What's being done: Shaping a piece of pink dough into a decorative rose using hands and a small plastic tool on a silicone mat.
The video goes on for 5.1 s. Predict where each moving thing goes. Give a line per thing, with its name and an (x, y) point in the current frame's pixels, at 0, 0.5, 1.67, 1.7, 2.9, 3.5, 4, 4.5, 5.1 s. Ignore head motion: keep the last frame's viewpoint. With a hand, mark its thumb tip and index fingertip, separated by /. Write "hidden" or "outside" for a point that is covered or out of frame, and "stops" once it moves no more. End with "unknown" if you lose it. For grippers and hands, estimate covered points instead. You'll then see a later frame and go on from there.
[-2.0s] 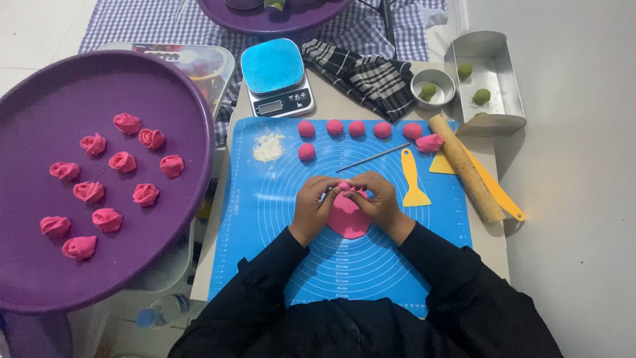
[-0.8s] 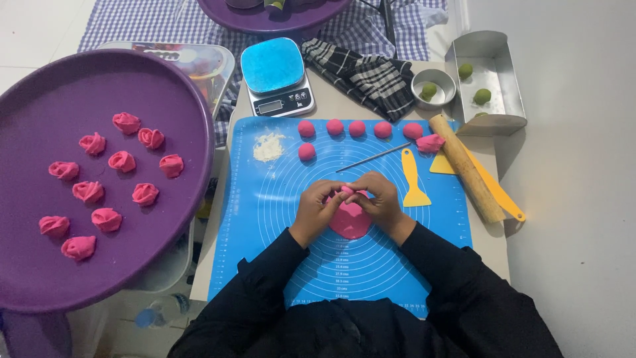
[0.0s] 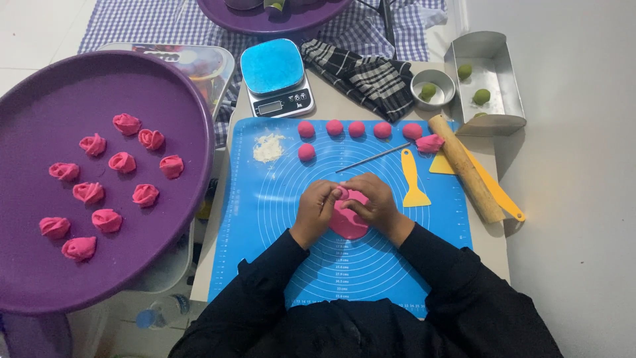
left hand: (339, 187)/(345, 195) (342, 187)/(351, 183) (341, 188)/(341, 185) (340, 188)/(342, 186) (349, 196)/(348, 187) (343, 191)/(344, 192) (347, 191)/(349, 194) (345, 191)/(350, 183) (353, 199)/(353, 191)
right hand: (337, 204)/(341, 184) (346, 186)/(346, 179) (343, 191)/(340, 183) (343, 191)/(340, 184) (344, 193)/(351, 192) (335, 199)/(342, 189) (343, 196)/(343, 181) (343, 197)/(350, 191) (343, 207)/(355, 199)

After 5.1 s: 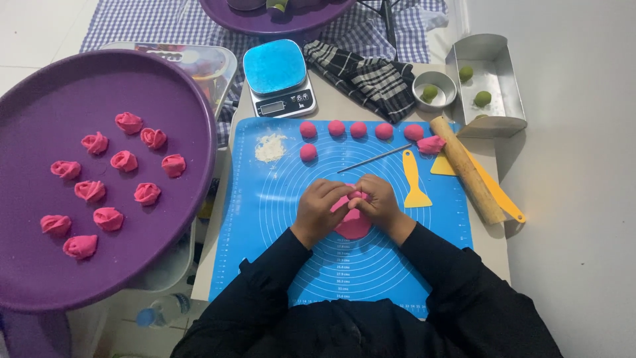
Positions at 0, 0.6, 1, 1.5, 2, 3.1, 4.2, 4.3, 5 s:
left hand: (355, 199)/(355, 191) (347, 192)/(348, 189) (351, 193)/(351, 186) (351, 196)/(351, 180) (349, 194)/(348, 193) (345, 190)/(345, 182) (350, 197)/(355, 188) (349, 195)/(355, 186) (353, 196)/(350, 188)
right hand: (345, 207)/(357, 200) (344, 198)/(347, 195) (349, 189)/(347, 193) (351, 191)/(352, 199) (348, 202)/(348, 203) (352, 188)/(343, 187) (352, 196)/(354, 200) (351, 194)/(353, 198) (347, 192)/(350, 198)

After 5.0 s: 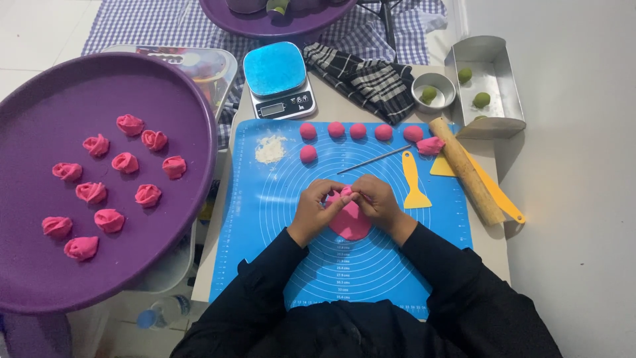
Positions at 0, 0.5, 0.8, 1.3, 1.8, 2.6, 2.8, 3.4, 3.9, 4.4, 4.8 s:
small pink dough piece: (346, 192) (344, 194) (350, 191) (349, 195) (346, 210) stops
left hand: (353, 197)/(349, 189) (344, 190)/(347, 194) (344, 190)/(353, 195) (320, 176)/(327, 161) (335, 185)/(339, 172) (348, 228)/(352, 187) (343, 225)/(346, 188) (331, 216)/(326, 215) (330, 209)/(331, 207) (330, 193)/(326, 201) (328, 188)/(324, 201)
right hand: (347, 193)/(350, 199) (337, 203)/(341, 188) (342, 197)/(346, 185) (345, 190)/(342, 190) (345, 213)/(340, 208) (347, 218)/(348, 205) stops

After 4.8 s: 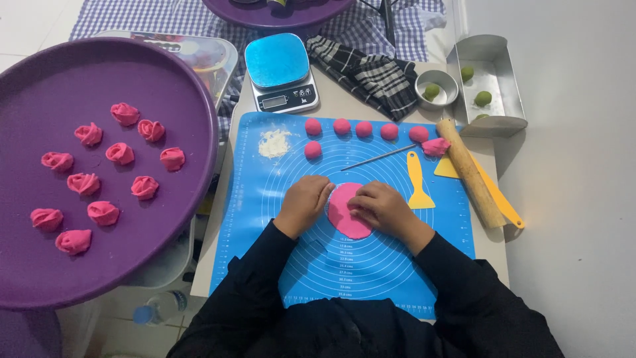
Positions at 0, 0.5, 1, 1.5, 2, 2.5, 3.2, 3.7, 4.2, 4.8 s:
left hand: (333, 183)/(328, 197) (339, 193)/(331, 196) (331, 183)/(332, 182) (341, 194)/(348, 180) (351, 207)/(358, 197) (351, 208)/(357, 197) (353, 210)/(358, 197) (353, 206)/(357, 197) (351, 202)/(353, 203) (360, 211)/(361, 201)

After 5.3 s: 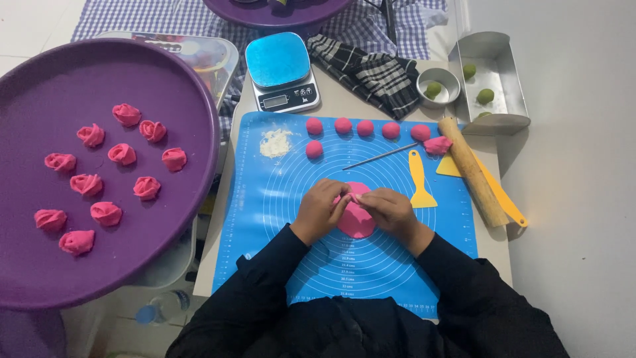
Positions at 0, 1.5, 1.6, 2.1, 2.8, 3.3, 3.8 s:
left hand: (352, 195)/(351, 194) (362, 202)/(367, 205) (361, 203)/(365, 204) (360, 204)/(360, 200) (362, 209)/(362, 197) (356, 200)/(356, 199) (358, 201)/(361, 201)

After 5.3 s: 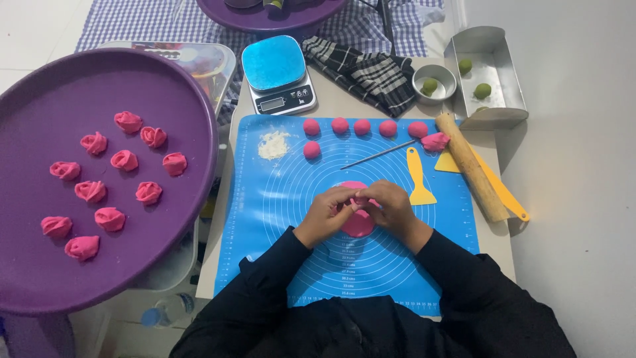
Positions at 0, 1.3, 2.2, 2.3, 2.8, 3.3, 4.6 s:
left hand: (359, 203)/(366, 190) (358, 201)/(359, 199) (363, 208)/(366, 198) (364, 206)/(365, 197) (358, 200)/(356, 212) (339, 182)/(348, 176) (348, 191)/(353, 186)
right hand: (352, 206)/(354, 195) (350, 203)/(351, 198) (357, 209)/(365, 207) (359, 208)/(364, 206) (354, 210)/(357, 198) (363, 197)/(361, 191) (348, 212)/(352, 204)

